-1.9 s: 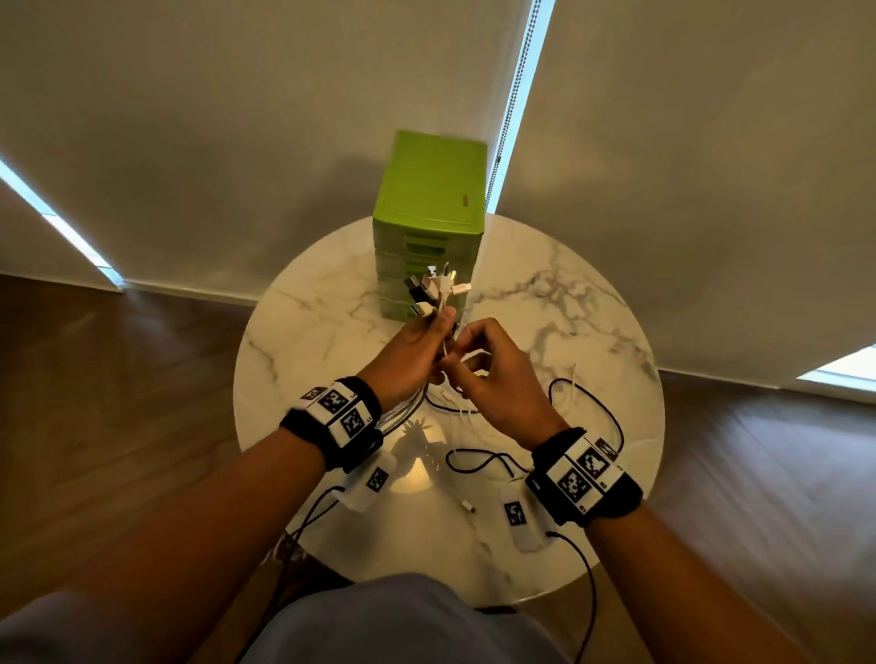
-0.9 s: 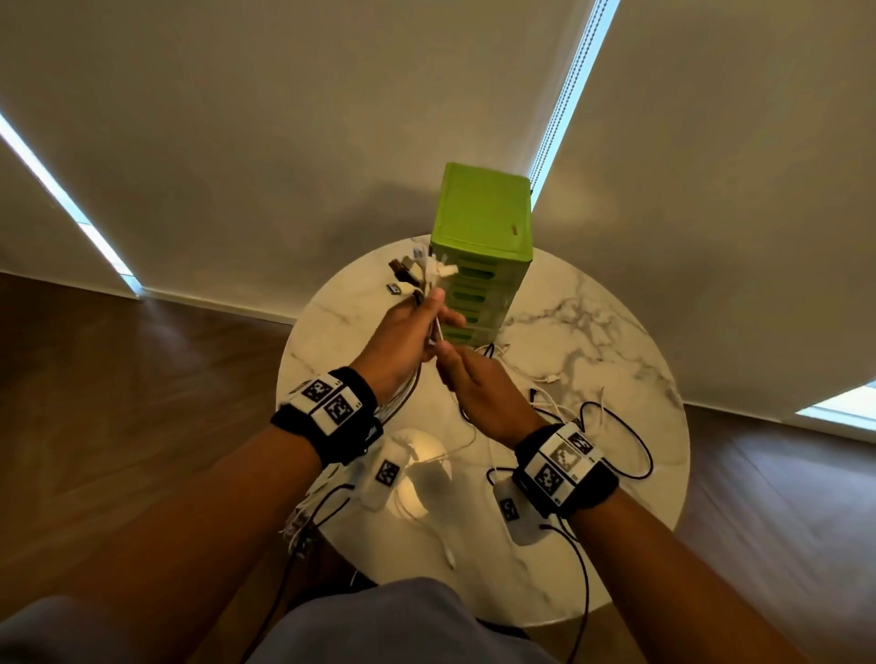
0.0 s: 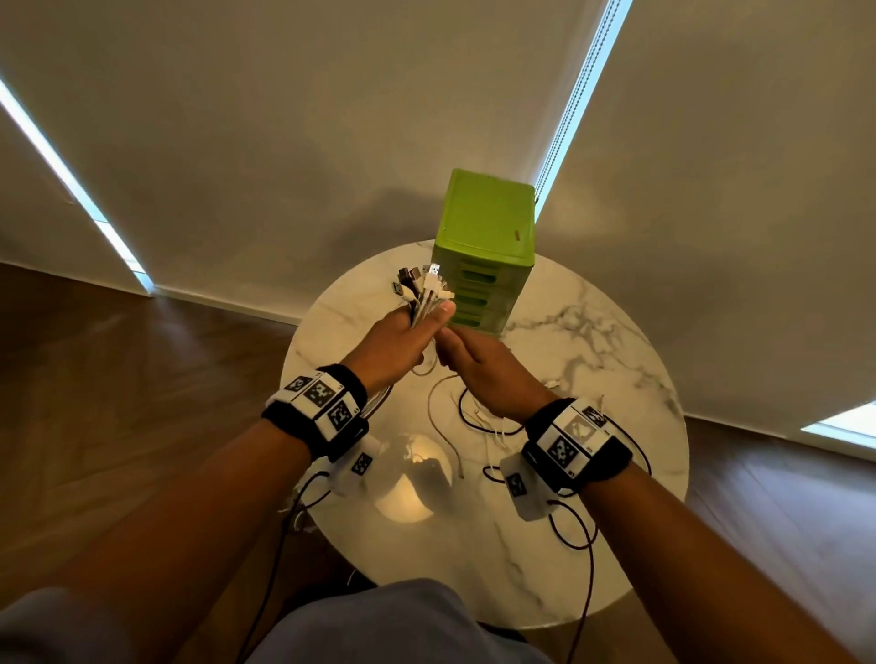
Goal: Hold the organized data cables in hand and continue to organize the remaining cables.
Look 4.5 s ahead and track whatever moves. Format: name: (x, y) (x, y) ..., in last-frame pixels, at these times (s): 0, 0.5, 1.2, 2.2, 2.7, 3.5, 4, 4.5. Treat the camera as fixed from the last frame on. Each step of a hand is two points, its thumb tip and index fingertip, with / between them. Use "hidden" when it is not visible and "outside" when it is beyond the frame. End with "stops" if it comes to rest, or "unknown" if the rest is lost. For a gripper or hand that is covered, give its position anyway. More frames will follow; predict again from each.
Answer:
bundle of data cables: (423, 301) (350, 287) (120, 340) (101, 368) (91, 355) (156, 335) (255, 281) (293, 271)
white data cable: (435, 390) (428, 366) (226, 387) (160, 366) (232, 427) hidden hidden hidden
left hand: (450, 299)/(446, 329) (377, 293)/(365, 322) (147, 316)/(169, 347) (125, 349)/(143, 374) (101, 331)/(131, 344) (246, 446)/(258, 428) (266, 406)/(258, 427) (276, 424)/(272, 388)
right hand: (443, 326)/(443, 359) (453, 386)/(449, 393) (270, 431)/(264, 438) (183, 351)/(176, 357) (269, 421)/(250, 425) (129, 373)/(167, 380) (184, 244)/(219, 283) (267, 296)/(300, 305)

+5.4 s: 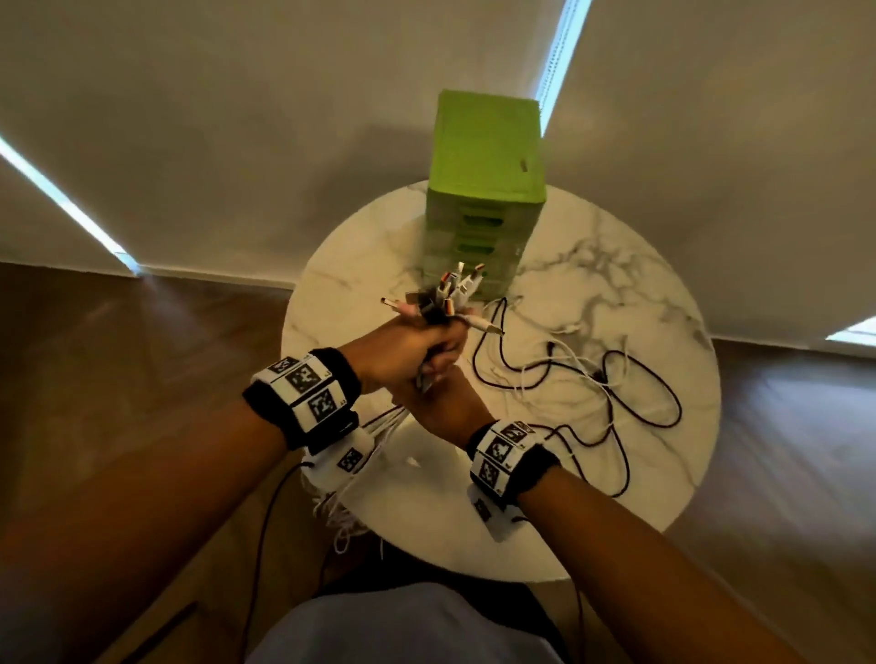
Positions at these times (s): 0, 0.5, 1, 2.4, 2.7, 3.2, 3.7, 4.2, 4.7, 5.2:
bundle of data cables: (441, 312) (491, 278) (502, 296) (476, 245) (443, 170) (512, 245) (490, 232) (453, 191) (523, 239) (500, 224)
white data cable: (527, 359) (557, 357) (549, 346) (521, 350) (531, 366) (590, 294) (562, 329) (552, 343) (598, 275) (644, 307)
left hand: (467, 328)/(456, 352) (510, 285)/(495, 299) (517, 298)/(510, 315) (493, 239)/(506, 272) (463, 161)/(458, 197) (539, 243)/(538, 293) (508, 221)/(537, 243) (479, 189)/(488, 220) (556, 231)/(560, 261) (538, 225)/(534, 212)
right hand: (382, 379)/(393, 392) (547, 350)/(542, 349) (523, 309)/(519, 316) (479, 372)/(479, 383) (514, 392)/(512, 430) (574, 286)/(572, 319) (527, 336)/(531, 373) (589, 324)/(598, 356) (564, 263)/(556, 296) (624, 321)/(618, 352)

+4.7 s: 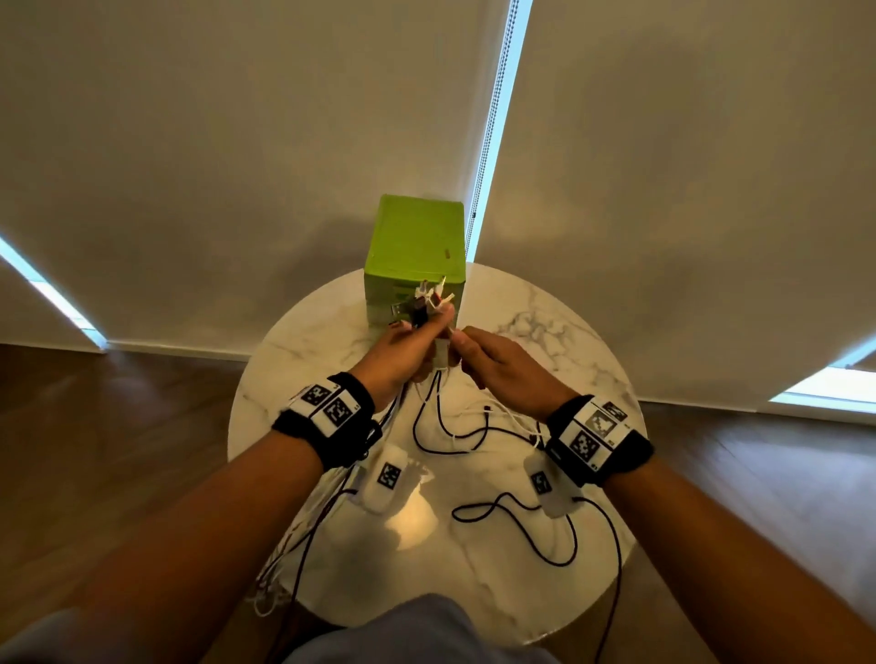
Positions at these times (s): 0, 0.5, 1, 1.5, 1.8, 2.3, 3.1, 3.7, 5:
bundle of data cables: (426, 315) (406, 303) (575, 378) (673, 426) (690, 443) (684, 461) (746, 475) (830, 496) (875, 526)
white data cable: (463, 342) (515, 367) (582, 451) (725, 558) (708, 516) (750, 505) hidden hidden hidden
left hand: (452, 308)/(457, 332) (435, 303)/(437, 293) (610, 391)/(606, 400) (707, 431)/(694, 461) (722, 432)/(723, 468) (705, 426)/(710, 459) (794, 456)/(791, 459) (819, 587)/(814, 543) outside
right hand: (457, 334)/(451, 361) (526, 382)/(528, 411) (592, 462)/(586, 461) (735, 621)/(723, 640) (708, 584)/(710, 550) (776, 509)/(754, 493) (704, 492)/(720, 499) (797, 506)/(795, 528) (843, 553)/outside

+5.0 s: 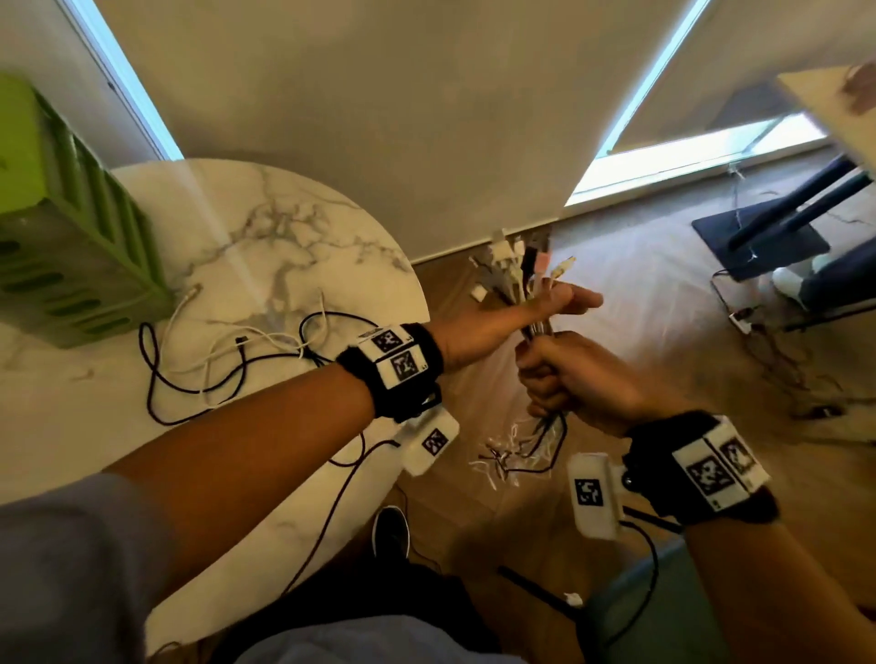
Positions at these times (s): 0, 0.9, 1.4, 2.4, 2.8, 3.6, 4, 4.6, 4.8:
bundle of data cables: (534, 322) (488, 304) (573, 314) (381, 314) (198, 334) (35, 373) (30, 366) (37, 370) (42, 369)
white data cable: (233, 345) (233, 345) (233, 345) (233, 345) (224, 354) (211, 367) (226, 380) (229, 387) (207, 363)
left hand: (564, 290)/(594, 306) (524, 263)/(503, 296) (569, 372)/(570, 348) (400, 288)/(437, 300) (186, 292)/(241, 305) (33, 334)/(33, 357) (42, 342)/(38, 366) (50, 342)/(46, 368) (48, 337)/(45, 364)
right hand: (521, 356)/(558, 360) (456, 409)/(478, 355) (542, 322)/(547, 342) (387, 373)/(401, 375) (215, 427)/(201, 352) (164, 337)/(181, 350) (156, 361)/(182, 356) (165, 368)/(184, 356) (146, 324)/(162, 330)

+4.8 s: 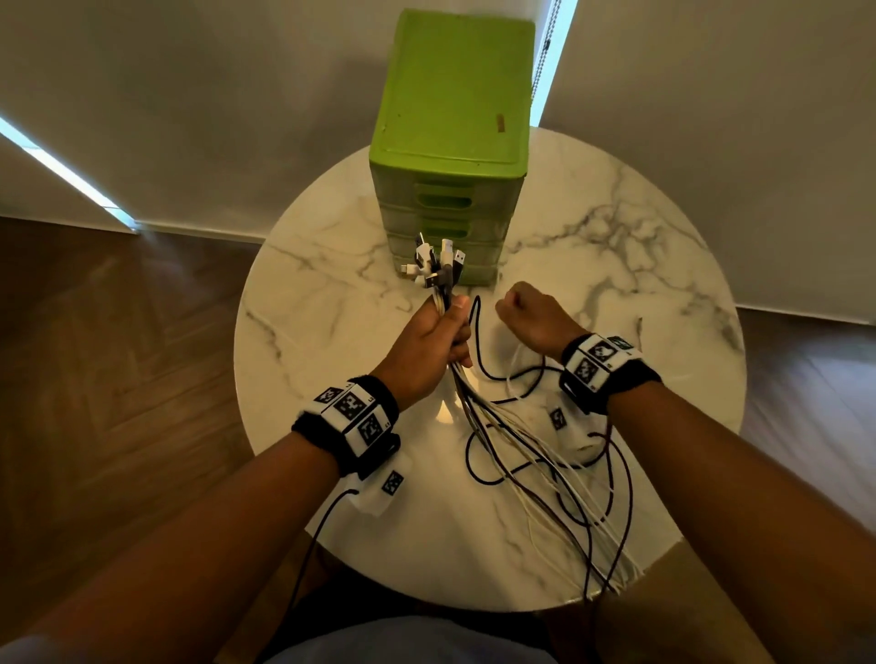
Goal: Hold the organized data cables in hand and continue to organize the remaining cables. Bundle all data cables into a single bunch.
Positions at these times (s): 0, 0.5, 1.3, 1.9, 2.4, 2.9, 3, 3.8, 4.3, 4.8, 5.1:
bundle of data cables: (449, 329) (514, 323) (555, 365) (556, 381) (555, 365) (469, 312) (472, 316) (516, 331) (496, 308) (510, 328) (526, 300)
white data cable: (516, 356) (547, 358) (596, 370) (582, 405) (579, 401) (587, 393) (597, 388) (557, 368) (587, 298) (574, 306) (657, 331)
left hand: (462, 301)/(456, 327) (556, 301)/(547, 316) (609, 381)/(602, 369) (617, 340)/(630, 323) (608, 337)/(618, 315) (471, 215)/(495, 191) (478, 217)/(508, 194) (523, 248)/(556, 262) (525, 236)/(540, 279) (568, 265)/(558, 280) (581, 241)/(572, 262)
right hand: (497, 303)/(505, 312) (564, 405)/(568, 399) (611, 347)/(593, 349) (600, 391)/(595, 404) (597, 383)/(579, 398) (625, 450)/(625, 481) (638, 421)/(638, 451) (580, 398)/(580, 448) (652, 329)/(659, 378) (611, 328)/(585, 370) (709, 372)/(702, 392)

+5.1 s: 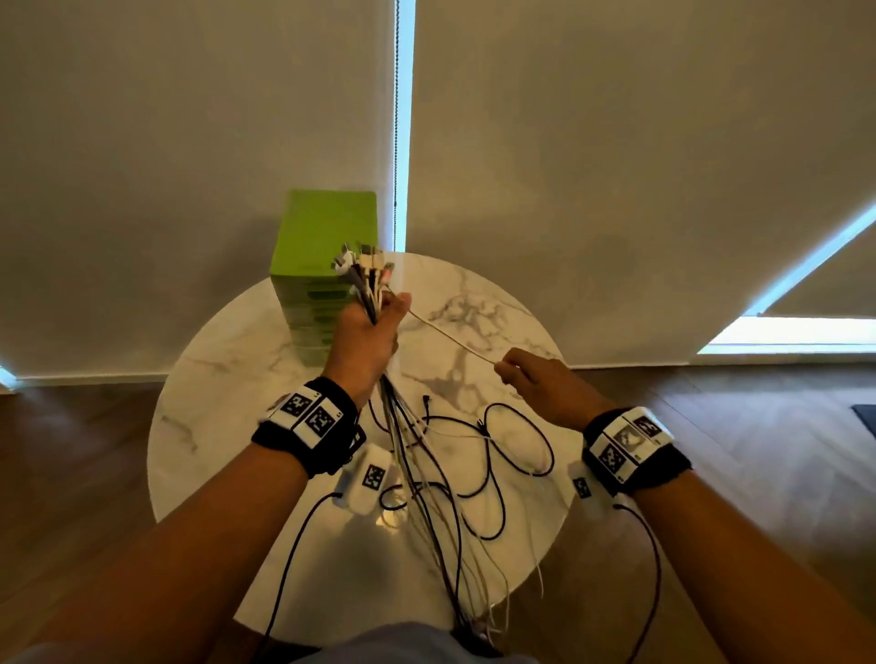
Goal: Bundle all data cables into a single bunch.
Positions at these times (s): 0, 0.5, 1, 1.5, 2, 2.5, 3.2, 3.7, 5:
bundle of data cables: (378, 335) (491, 371) (506, 404) (497, 412) (526, 426) (512, 422) (335, 423) (143, 451) outside
white data cable: (472, 350) (582, 405) (593, 493) (554, 394) (559, 475) hidden hidden hidden hidden
left hand: (401, 296)/(400, 309) (527, 333)/(516, 354) (531, 344)/(531, 376) (511, 348)/(525, 370) (551, 363)/(570, 359) (554, 398)/(540, 401) (351, 463)/(354, 474) (207, 537)/(192, 577) outside/(14, 349)
right hand: (500, 365)/(506, 383) (588, 438)/(579, 450) (597, 496)/(596, 467) (565, 399)/(548, 396) (532, 483)/(549, 447) (494, 439)/(497, 451) (313, 405)/(323, 421) (86, 425)/(106, 438) (5, 452)/outside

